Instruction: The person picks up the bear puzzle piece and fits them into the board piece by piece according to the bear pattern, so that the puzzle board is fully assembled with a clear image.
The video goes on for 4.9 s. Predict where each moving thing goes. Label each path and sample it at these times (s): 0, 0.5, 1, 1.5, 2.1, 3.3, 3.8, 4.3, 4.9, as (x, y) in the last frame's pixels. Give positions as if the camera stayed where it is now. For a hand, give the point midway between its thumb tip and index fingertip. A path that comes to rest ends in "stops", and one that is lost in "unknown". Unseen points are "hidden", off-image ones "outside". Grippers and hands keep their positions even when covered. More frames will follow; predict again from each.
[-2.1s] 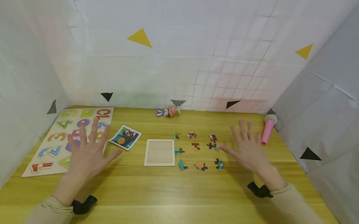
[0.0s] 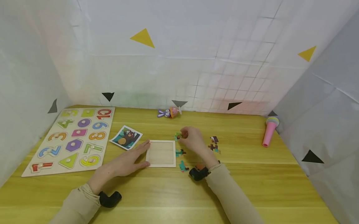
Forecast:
green and brown puzzle piece: (178, 136) (178, 137) (178, 136) (179, 137) (178, 137) (162, 142) (155, 146) stops
right hand: (183, 136) (183, 137) (183, 137) (184, 137) (182, 138) (166, 143) (160, 146) stops

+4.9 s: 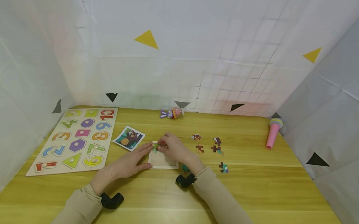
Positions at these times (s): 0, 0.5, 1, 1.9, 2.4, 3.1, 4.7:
right hand: (162, 147) (162, 147) (162, 146) (162, 145) (166, 144) (185, 135) (201, 138)

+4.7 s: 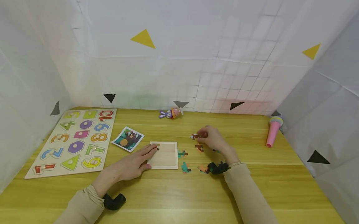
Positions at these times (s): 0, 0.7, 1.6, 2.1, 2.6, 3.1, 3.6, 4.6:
brown and white bear-face puzzle piece: (195, 136) (195, 136) (195, 134) (195, 134) (194, 134) (189, 133) (185, 133) (168, 141)
right hand: (200, 137) (200, 138) (201, 135) (201, 135) (199, 135) (195, 135) (191, 135) (173, 142)

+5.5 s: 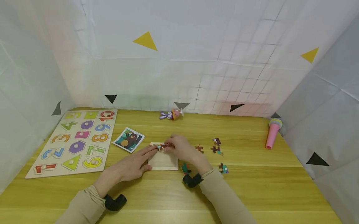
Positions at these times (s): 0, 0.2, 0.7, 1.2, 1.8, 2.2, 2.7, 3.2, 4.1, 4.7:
right hand: (167, 148) (168, 148) (168, 148) (167, 148) (168, 148) (169, 148) (169, 148) (171, 147) (189, 141) (218, 137)

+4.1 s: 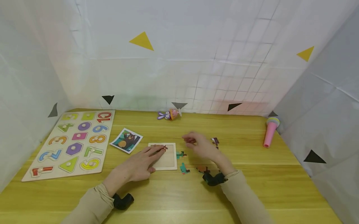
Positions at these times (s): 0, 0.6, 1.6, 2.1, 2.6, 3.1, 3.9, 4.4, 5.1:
dark purple and white puzzle piece: (215, 141) hidden (216, 141) (216, 141) (216, 140) (217, 139) (216, 138) (212, 136) (196, 137)
right hand: (187, 141) (216, 136) (221, 140) (222, 141) (222, 141) (223, 139) (222, 138) (218, 136) (201, 137)

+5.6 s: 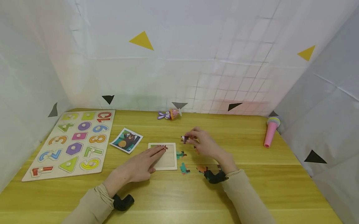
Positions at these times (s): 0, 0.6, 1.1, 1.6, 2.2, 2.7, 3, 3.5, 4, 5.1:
dark purple and white puzzle piece: (185, 139) (172, 143) (169, 146) stops
right hand: (190, 139) (178, 142) (173, 145) (174, 147) (174, 148) (174, 148) (174, 149) (175, 149) (175, 148) (199, 145)

